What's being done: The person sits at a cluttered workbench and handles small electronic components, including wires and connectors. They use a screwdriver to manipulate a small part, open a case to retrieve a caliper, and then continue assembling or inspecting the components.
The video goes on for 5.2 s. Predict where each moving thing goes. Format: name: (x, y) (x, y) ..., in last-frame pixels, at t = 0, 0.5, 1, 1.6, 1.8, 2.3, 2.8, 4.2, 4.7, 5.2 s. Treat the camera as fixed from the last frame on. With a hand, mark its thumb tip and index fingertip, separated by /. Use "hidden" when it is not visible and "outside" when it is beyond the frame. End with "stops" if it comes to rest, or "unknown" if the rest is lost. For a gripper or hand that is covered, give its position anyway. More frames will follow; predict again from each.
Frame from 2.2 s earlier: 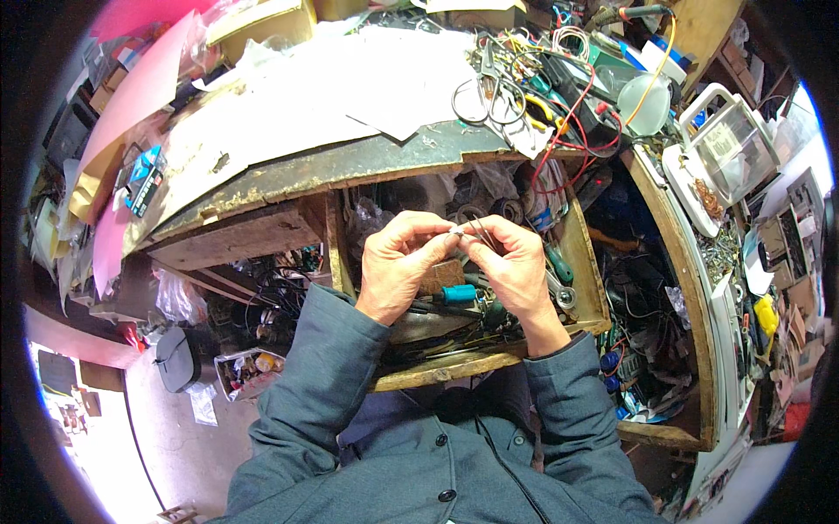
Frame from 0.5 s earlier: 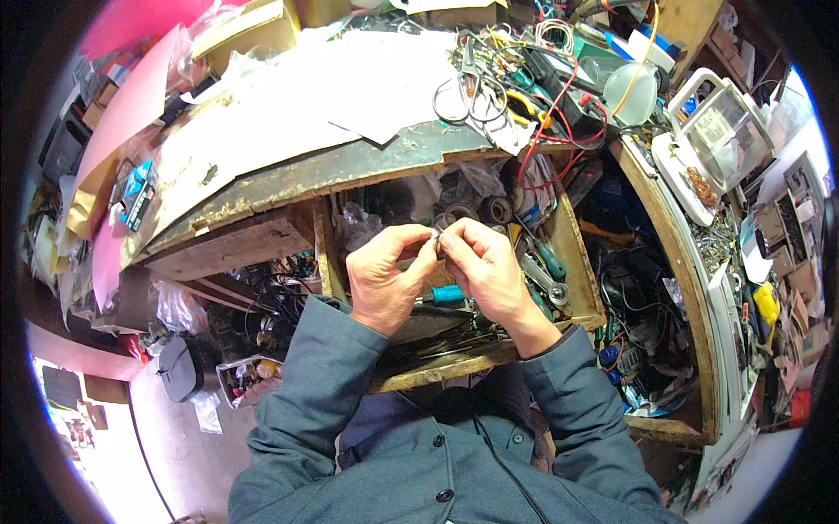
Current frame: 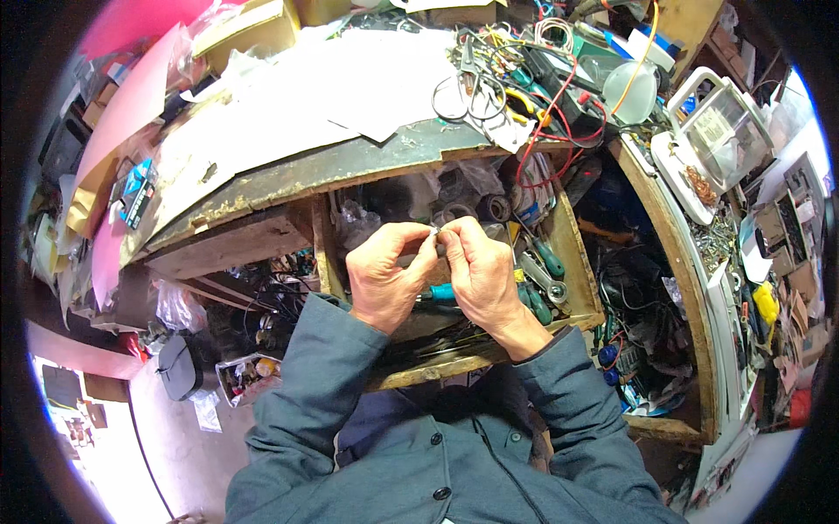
metal tweezers: (440, 244) (445, 240) (469, 230) (485, 221) (492, 217) (476, 220) (450, 247) (447, 243) (471, 248) (483, 262)
tiny white electronic component: (434, 231) (440, 231) (433, 225) (456, 220) (462, 210) (447, 218) (415, 271) (449, 239) (464, 126) hidden
left hand: (430, 241)/(428, 231) (436, 242)/(432, 231) (426, 232)/(429, 225) (434, 236)/(433, 240) (422, 226)/(422, 222) (396, 126)/(399, 115) (416, 284)/(417, 268) (443, 264)/(432, 232) (480, 246)/(467, 263) (489, 263)/(477, 268)
right hand: (445, 233)/(446, 236) (448, 228)/(444, 244) (443, 229)/(441, 226) (462, 220)/(462, 223) (469, 210)/(469, 214) (454, 220)/(455, 222) (420, 268)/(423, 269) (454, 246)/(452, 241) (476, 135)/(476, 131) (446, 124)/(447, 119)

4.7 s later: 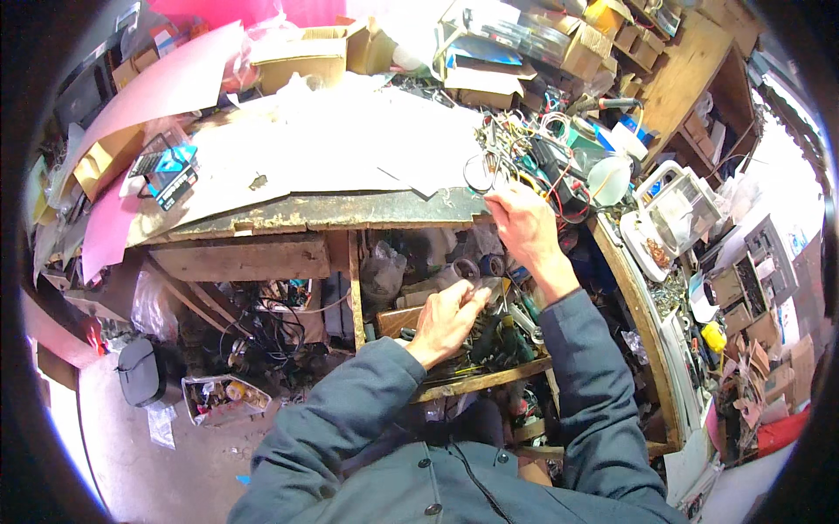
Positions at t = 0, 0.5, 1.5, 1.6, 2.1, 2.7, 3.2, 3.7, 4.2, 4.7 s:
metal tweezers: (477, 293) (484, 306) (430, 267) (431, 266) (433, 266) (425, 263) (415, 263) (407, 272) (446, 355) (520, 359)
left hand: (486, 291)/(471, 305) (489, 306)/(477, 311) (450, 262)/(467, 274) (450, 262)/(466, 273) (452, 264)/(469, 275) (444, 260)/(461, 270) (435, 256)/(454, 262) (424, 270)/(441, 275) (461, 348)/(453, 356) (517, 364)/(525, 350)
right hand: (494, 205)/(494, 201) (468, 192)/(469, 188) (456, 192)/(453, 189) (458, 191)/(454, 186) (472, 179)/(472, 177) (467, 185)/(467, 179) (503, 250)/(501, 244) (672, 342)/(670, 334) (725, 394)/(725, 389) (713, 397)/(713, 397)

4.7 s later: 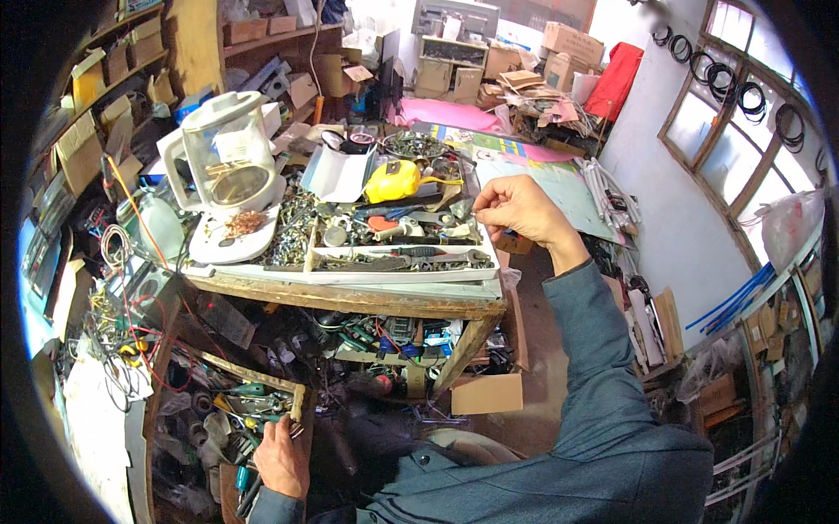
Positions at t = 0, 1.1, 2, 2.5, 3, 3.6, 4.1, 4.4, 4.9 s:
right hand: (479, 217)/(479, 214) (477, 238)/(473, 233) (472, 218)/(468, 213) (469, 219)/(462, 213) (484, 221)/(479, 215) (479, 223)/(479, 217) (481, 231)/(479, 225) (484, 223)/(473, 220) (483, 231)/(483, 227)

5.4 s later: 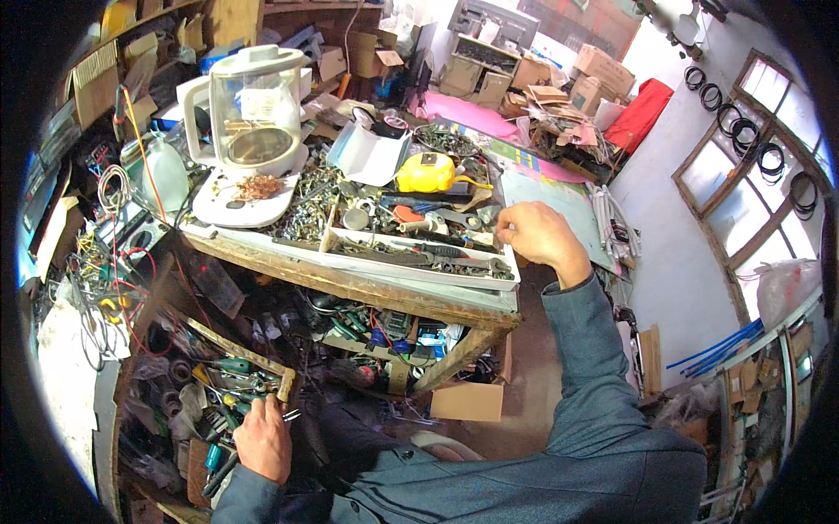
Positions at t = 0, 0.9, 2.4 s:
right hand: (507, 235)/(506, 233) (530, 203)/(521, 216) (479, 198)/(480, 194)

